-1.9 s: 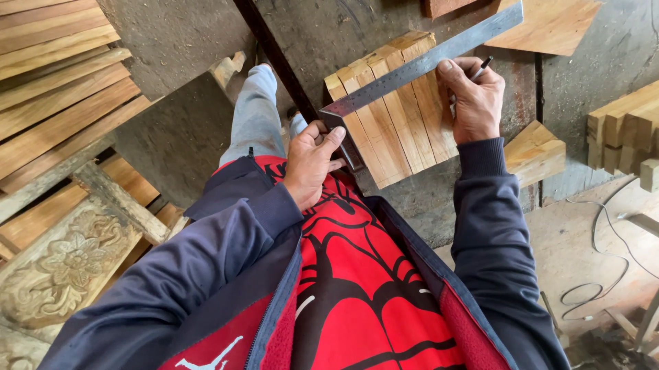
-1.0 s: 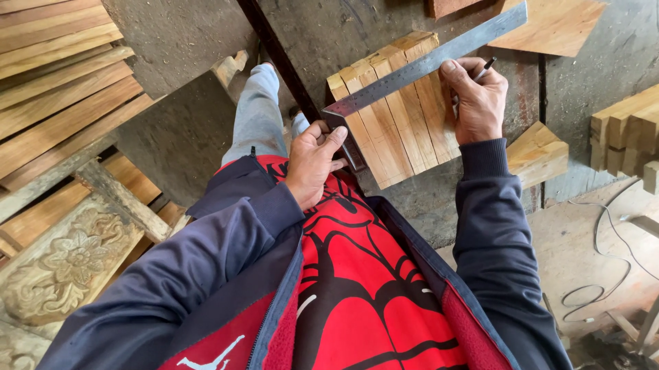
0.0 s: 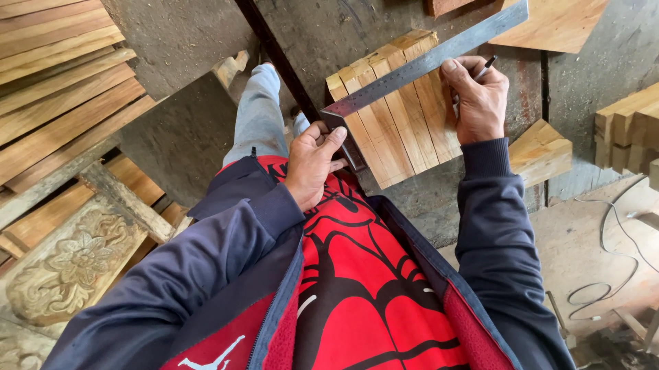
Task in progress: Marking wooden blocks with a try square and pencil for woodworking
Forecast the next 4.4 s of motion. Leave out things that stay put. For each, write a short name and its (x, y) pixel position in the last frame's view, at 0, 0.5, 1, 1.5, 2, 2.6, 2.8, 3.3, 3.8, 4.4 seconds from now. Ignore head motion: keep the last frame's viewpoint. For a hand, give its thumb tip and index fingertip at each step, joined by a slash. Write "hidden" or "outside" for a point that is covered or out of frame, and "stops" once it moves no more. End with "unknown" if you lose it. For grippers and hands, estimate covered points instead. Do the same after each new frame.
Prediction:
metal try square with dark handle: (396, 78) (397, 78) (398, 79) (398, 78) (398, 80) (397, 77) (400, 74) (381, 88) (373, 92) (392, 82)
pen with black ends: (480, 75) (481, 74) (481, 72) (481, 70) (485, 69) (542, 92) (532, 80) (417, 71) (398, 70) (425, 57)
right hand: (446, 63)/(453, 70) (447, 63)/(453, 71) (447, 63)/(455, 71) (447, 62)/(455, 71) (455, 59)/(463, 66) (569, 68)/(572, 57) (561, 74)/(556, 71) (415, 60)/(419, 59) (396, 63)/(398, 57) (423, 46)/(428, 44)

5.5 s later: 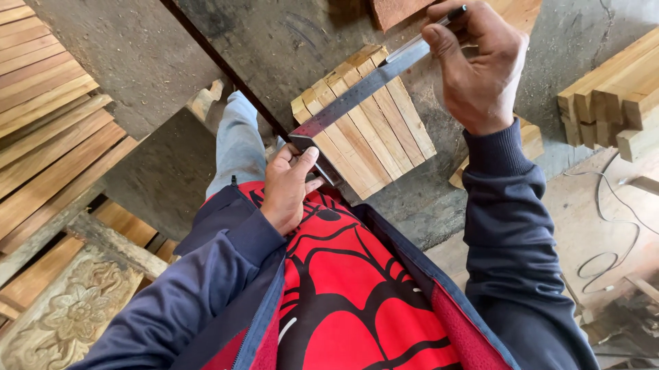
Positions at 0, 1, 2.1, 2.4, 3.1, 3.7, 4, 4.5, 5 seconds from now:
metal try square with dark handle: (358, 94) (333, 110) (360, 90) (360, 92) (558, 291) (451, 260) (450, 274) (425, 217) (381, 217)
pen with black ends: (422, 37) (326, 100) (438, 18) (503, 64) (506, 317) (382, 279) (401, 323) (373, 246) (343, 249)
pale wooden block: (334, 153) (334, 153) (334, 153) (334, 153) (334, 153) (334, 153) (334, 153) (334, 153) (275, 144)
left hand: (311, 150)/(312, 146) (312, 149)/(311, 149) (312, 149)/(311, 147) (312, 151)/(311, 149) (401, 257)/(415, 239) (290, 68)/(296, 63) (293, 70)/(308, 58) (292, 130)/(306, 94) (238, 116)/(253, 86)
right hand: (425, 20)/(429, 17) (324, 96)/(325, 86) (437, 2)/outside (516, 33)/(498, 28) (505, 300)/(511, 274) (393, 266)/(384, 261) (421, 311)/(407, 298) (379, 217)/(380, 210) (333, 216)/(338, 209)

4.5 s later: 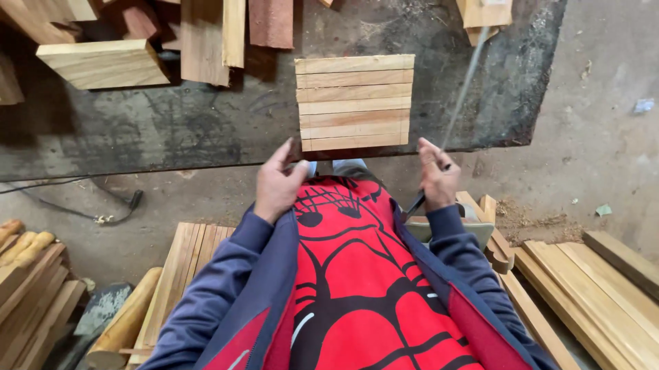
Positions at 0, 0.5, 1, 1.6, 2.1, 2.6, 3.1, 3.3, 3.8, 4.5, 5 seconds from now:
metal try square with dark handle: (457, 108) (420, 146) (551, 137) (425, 121) (486, 116) (505, 111) (524, 159) (518, 173) (505, 177) (567, 166) (491, 201)
pen with black ends: (441, 170) (416, 194) (517, 193) (473, 155) (467, 154) (485, 157) (503, 206) (494, 220) (484, 216) (567, 190) (506, 220)
pale wooden block: (354, 142) (313, 178) (111, 136) (129, 132) stops
pale wooden block: (354, 131) (354, 131) (354, 131) (354, 131) (354, 129) (312, 121) (305, 126) (314, 120) (310, 128) (361, 137) (421, 119)
bunch of five wooden blocks: (354, 90) (354, 90) (354, 90) (354, 90) (346, 89) (285, 89) (285, 87) (295, 80) (282, 92) stops
left hand: (304, 164)/(292, 138) (270, 190)/(260, 169) (77, 162)/(67, 154) (318, 163)/(288, 136) (347, 149)/(384, 67) (301, 147)/(303, 63) (293, 81)/(275, 61) (316, 111)/(272, 49) (301, 150)/(312, 137) (340, 157)/(351, 138) (409, 123)/(415, 110)
right hand: (420, 147)/(420, 141) (385, 181)/(384, 174) (528, 170)/(503, 177) (454, 144)/(453, 165) (450, 138)/(438, 148) (470, 141)/(457, 155) (509, 189)/(486, 192) (499, 201)/(479, 203) (485, 196)/(470, 193) (553, 177)/(539, 174) (505, 192)/(491, 187)

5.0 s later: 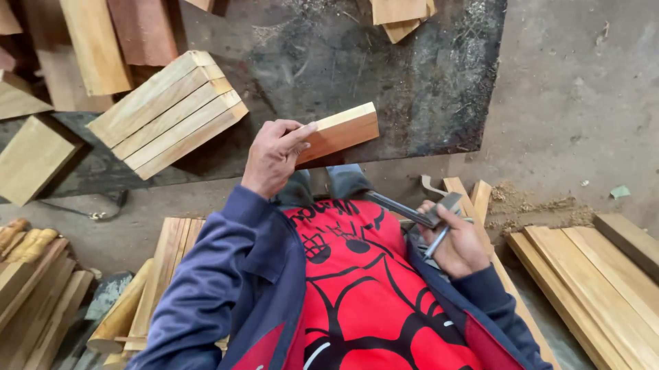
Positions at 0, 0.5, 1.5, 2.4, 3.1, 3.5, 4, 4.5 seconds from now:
metal try square with dark handle: (424, 218) (365, 132) (358, 94) (357, 93) (357, 94) (357, 95) (358, 99) (358, 103)
pen with black ends: (438, 239) (397, 187) (393, 111) (392, 109) (424, 109) (391, 119) (382, 113) (387, 113)
pale wooden block: (327, 136) (314, 104) (335, 91) (335, 90) (336, 89) (335, 90) (337, 95) (338, 97)
left hand: (310, 143)/(315, 129) (339, 133)/(350, 118) (326, 85)/(332, 79) (328, 84)/(332, 79) (327, 84)/(331, 78) (326, 85)/(330, 79) stops
right hand: (438, 208)/(426, 202) (398, 150)/(365, 151) (375, 100)/(374, 94) (375, 97)/(373, 92) (455, 91)/(421, 91) (375, 114)/(383, 106) (372, 111)/(379, 105) (375, 116)/(382, 105)

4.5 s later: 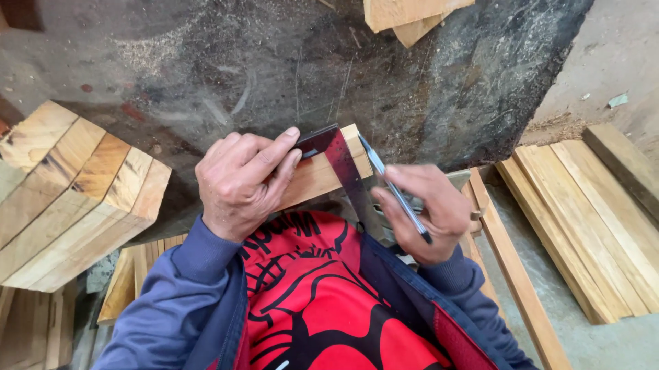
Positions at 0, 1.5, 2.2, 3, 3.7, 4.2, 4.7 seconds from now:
metal try square with dark handle: (346, 169) (346, 180) (640, 273) (273, 97) (315, 124) (316, 126) (318, 129)
pen with black ends: (394, 189) (395, 176) (578, 358) (374, 164) (383, 173) stops
pale wooden block: (312, 173) (306, 177) (300, 175) (305, 149) (280, 134) stops
left hand: (291, 148)/(295, 134) (294, 157)/(298, 142) (336, 220)/(323, 166) (380, 223)/(336, 171) (347, 174)/(350, 153) stops
right hand: (375, 189)/(387, 178) (360, 157)/(364, 156) (597, 338)/(582, 307) (342, 164)/(347, 150) (363, 159)/(353, 164) stops

